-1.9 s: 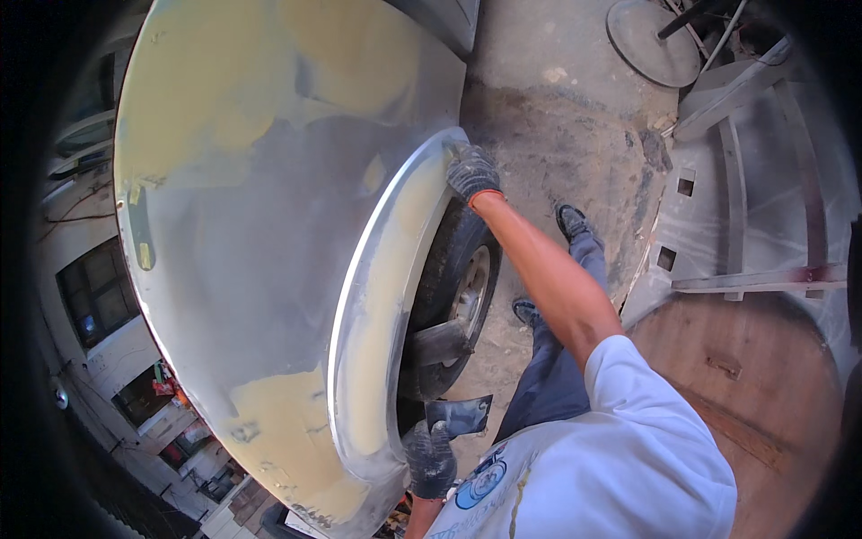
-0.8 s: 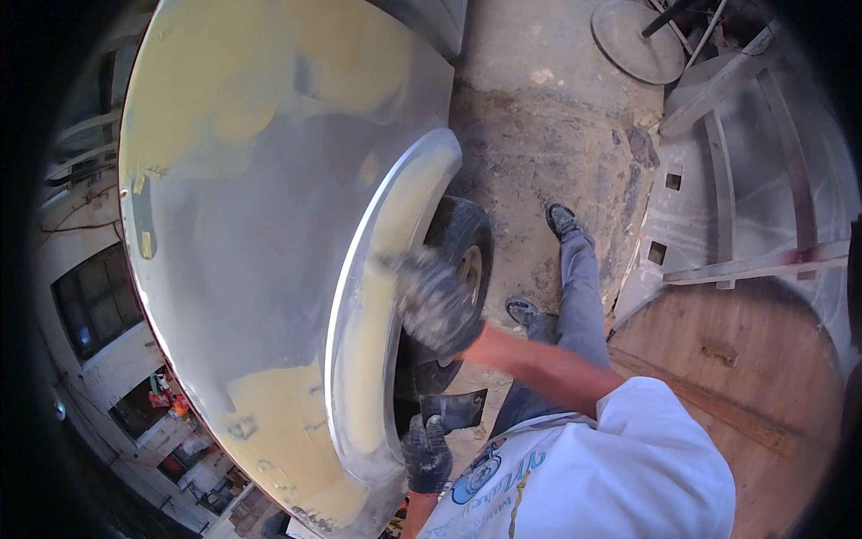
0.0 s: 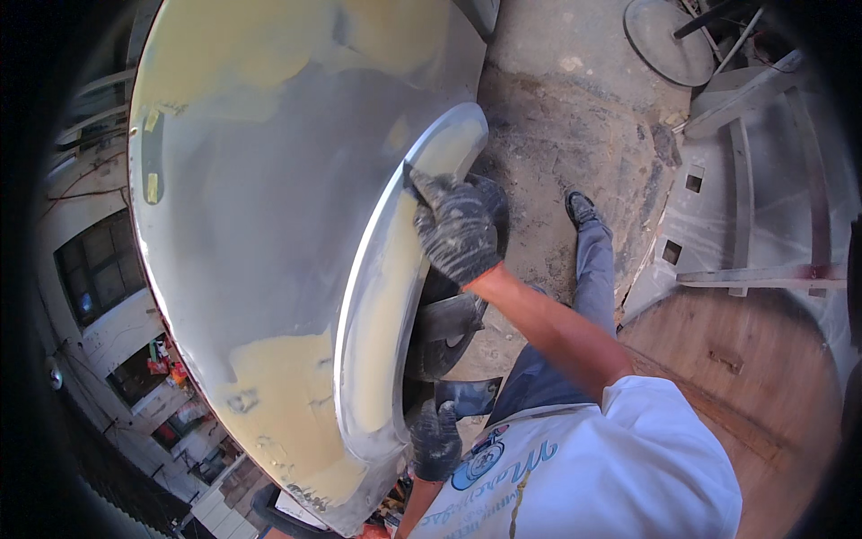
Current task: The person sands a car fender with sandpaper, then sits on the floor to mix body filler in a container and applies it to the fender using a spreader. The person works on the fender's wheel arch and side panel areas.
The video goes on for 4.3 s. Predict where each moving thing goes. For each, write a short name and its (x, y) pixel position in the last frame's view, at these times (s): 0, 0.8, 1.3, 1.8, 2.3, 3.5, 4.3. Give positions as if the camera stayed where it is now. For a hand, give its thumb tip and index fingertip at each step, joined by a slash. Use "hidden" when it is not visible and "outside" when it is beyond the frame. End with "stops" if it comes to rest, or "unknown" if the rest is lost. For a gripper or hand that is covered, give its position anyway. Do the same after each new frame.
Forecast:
flat metal filler spreader: (416, 182) (412, 218) (483, 124) (442, 151) (376, 255) (393, 267) (495, 125)
left hand: (448, 407)/(445, 404) (446, 405)/(443, 404) (452, 405)/(447, 400) (453, 403)/(448, 400) (446, 404)/(446, 397) (451, 400)/(448, 396) (460, 393)/(456, 393)
right hand: (427, 211)/(421, 176) (425, 242)/(398, 223) (490, 134)/(488, 119) (447, 167)/(440, 139) (388, 288)/(380, 235) (421, 281)/(396, 254) (498, 127)/(496, 116)

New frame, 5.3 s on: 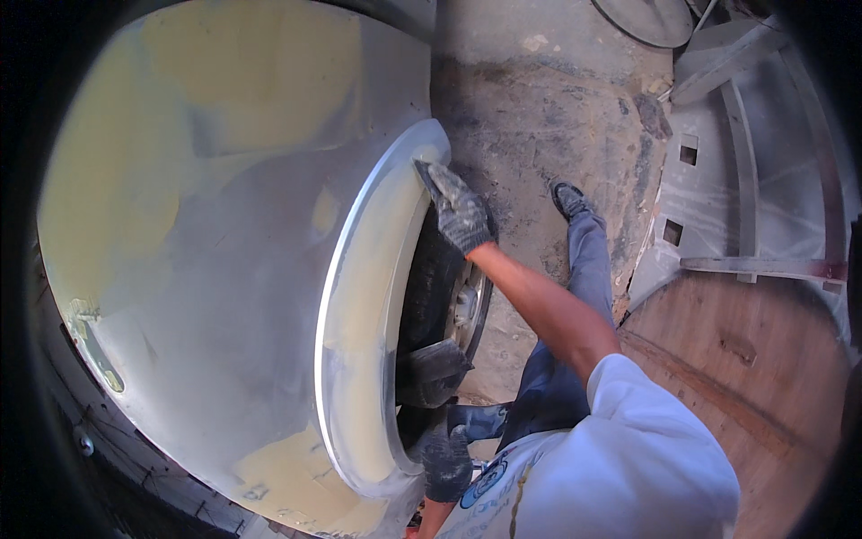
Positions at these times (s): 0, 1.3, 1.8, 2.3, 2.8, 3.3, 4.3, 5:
flat metal filler spreader: (427, 177) (433, 157) (449, 164) (449, 144) (395, 211) (375, 363) (376, 367) (430, 151)
flat metal filler spreader: (478, 420) (485, 419) (485, 415) (484, 416) (486, 425) (476, 440) (477, 442) (487, 432)
left hand: (460, 431)/(455, 426) (471, 442)/(469, 426) (465, 427)/(461, 420) (472, 436)/(470, 425) (478, 439)/(469, 433) (461, 442)/(460, 437) (460, 444)/(459, 446) (486, 449)/(473, 437)
right hand: (439, 190)/(430, 170) (441, 165)/(430, 144) (449, 174)/(440, 154) (449, 152)/(446, 134) (413, 235)/(398, 201) (401, 379)/(372, 348) (400, 384)/(369, 356) (430, 160)/(425, 139)

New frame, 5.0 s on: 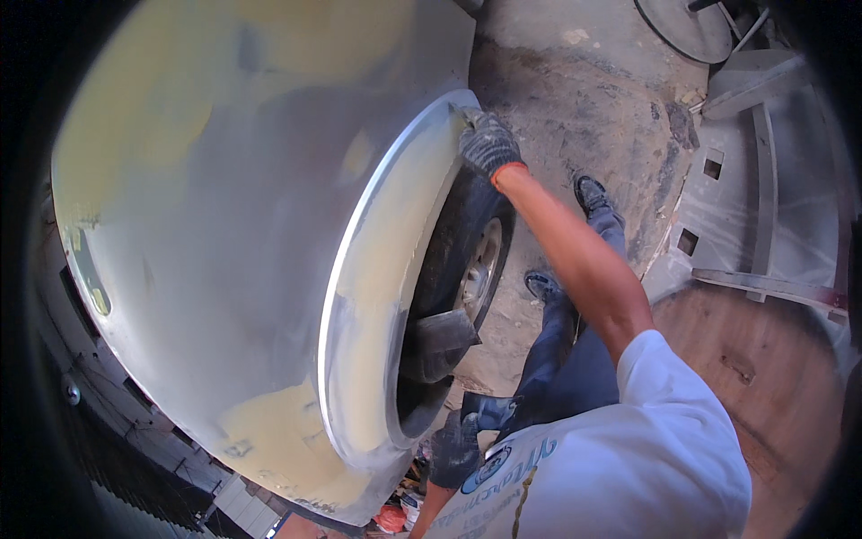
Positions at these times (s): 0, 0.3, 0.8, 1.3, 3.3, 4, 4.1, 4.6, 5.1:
flat metal filler spreader: (465, 120) (405, 191) (375, 341) (490, 113) (452, 372) (457, 409) (449, 413) (433, 404) (456, 280)
flat metal filler spreader: (488, 411) (485, 413) (469, 424) (483, 416) (390, 418) (357, 437) (360, 435) (388, 437) (426, 434)
left hand: (485, 429)/(473, 415) (476, 427)/(470, 413) (457, 425)/(456, 414) (476, 432)/(470, 416) (359, 427)/(366, 413) (343, 461)/(344, 442) (345, 462)/(342, 441) (415, 451)/(384, 438) (412, 446)/(414, 440)
right hand: (464, 129)/(461, 108) (419, 224)/(413, 179) (398, 356)/(371, 329) (492, 116)/(490, 107) (470, 378)/(455, 351) (471, 416)/(465, 386) (461, 417)/(461, 392) (440, 412)/(454, 386) (453, 280)/(457, 260)

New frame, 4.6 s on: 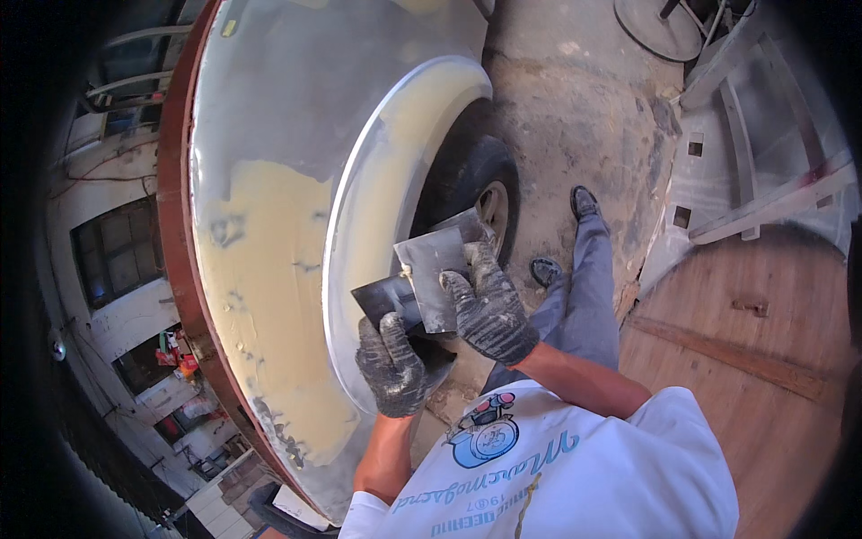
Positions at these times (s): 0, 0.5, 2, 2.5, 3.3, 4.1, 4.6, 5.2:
flat metal filler spreader: (443, 268) (470, 166) (417, 190) (430, 168) (424, 213) (461, 130) (479, 236) (427, 339)
flat metal filler spreader: (389, 302) (428, 347) (444, 358) (443, 358) (442, 357) (440, 360) (446, 340) (474, 430)
left hand: (418, 326)/(384, 304) (411, 356)/(414, 359) (424, 366)/(426, 368) (425, 367)/(423, 365) (429, 368)/(428, 367) (434, 373)/(424, 363) (434, 365)/(427, 343) (444, 436)/(448, 425)
right hand: (450, 277)/(465, 250) (468, 162)/(471, 150) (422, 212)/(423, 191) (433, 182)/(433, 165) (437, 215)/(428, 192) (457, 151)/(455, 126) (511, 243)/(486, 221) (428, 349)/(416, 340)

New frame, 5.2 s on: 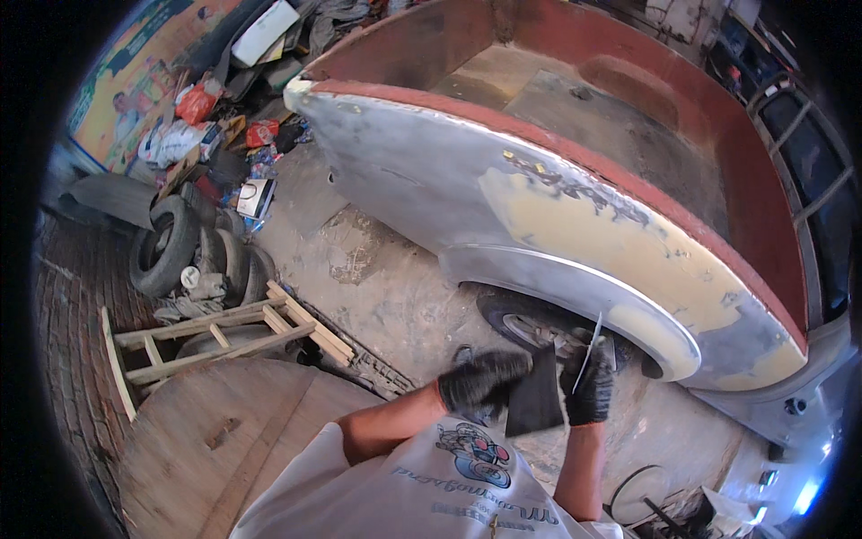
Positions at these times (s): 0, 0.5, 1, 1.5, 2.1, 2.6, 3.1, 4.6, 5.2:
flat metal filler spreader: (589, 353) (487, 279) (393, 214) (305, 211) (268, 223) (241, 218) (302, 164) (309, 111) (338, 156)
flat metal filler spreader: (536, 393) (385, 256) (347, 228) (301, 243) (269, 266) (240, 220) (250, 201) (250, 146) (259, 133)
left hand: (520, 359)/(530, 364) (351, 266)/(366, 268) (338, 246)/(341, 230) (313, 269)/(310, 242) (251, 273)/(255, 266) (241, 228)/(241, 222) (241, 195)/(246, 195) (254, 135)/(257, 136) (264, 121)/(270, 123)
right hand: (580, 351)/(584, 339) (493, 284)/(502, 271) (384, 221)/(407, 210) (305, 226)/(310, 221) (274, 228)/(272, 225) (242, 216)/(241, 203) (309, 157)/(309, 155) (301, 117)/(310, 114) (329, 161)/(341, 152)

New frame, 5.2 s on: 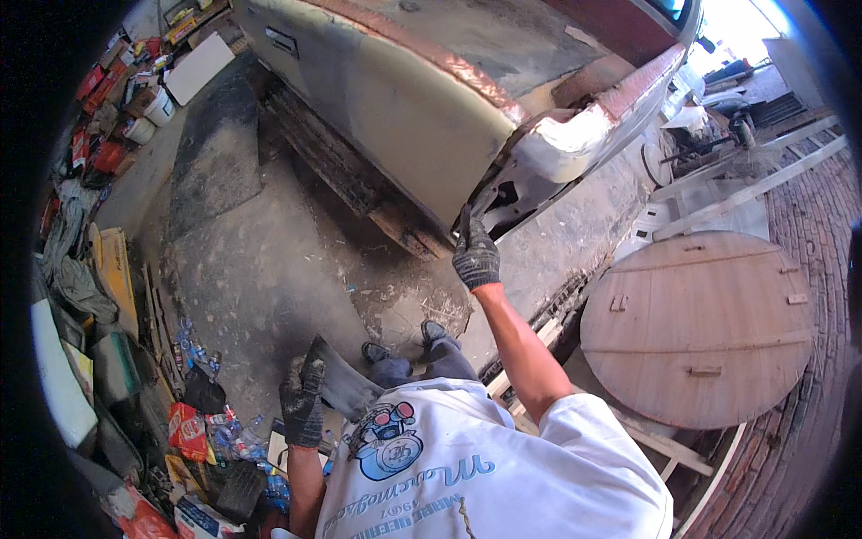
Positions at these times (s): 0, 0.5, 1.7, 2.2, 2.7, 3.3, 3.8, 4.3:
flat metal filler spreader: (471, 216) (476, 219) (421, 302) (378, 269) (265, 258) (222, 175) (232, 113) (304, 32)
flat metal filler spreader: (342, 380) (310, 397) (350, 286) (345, 279) (220, 240) (219, 197) (194, 153) (209, 113)
left hand: (316, 364)/(315, 354) (282, 373)/(283, 365) (326, 290)/(327, 288) (349, 294)/(336, 279) (200, 245)/(211, 243) (201, 195)/(210, 188) (177, 154)/(185, 152) (196, 119)/(201, 118)
right hand: (467, 234)/(467, 210) (477, 226)/(487, 211) (436, 307)/(429, 298) (382, 267)/(384, 263) (280, 246)/(281, 240) (219, 183)/(216, 181) (233, 109)/(235, 113) (302, 30)/(313, 30)

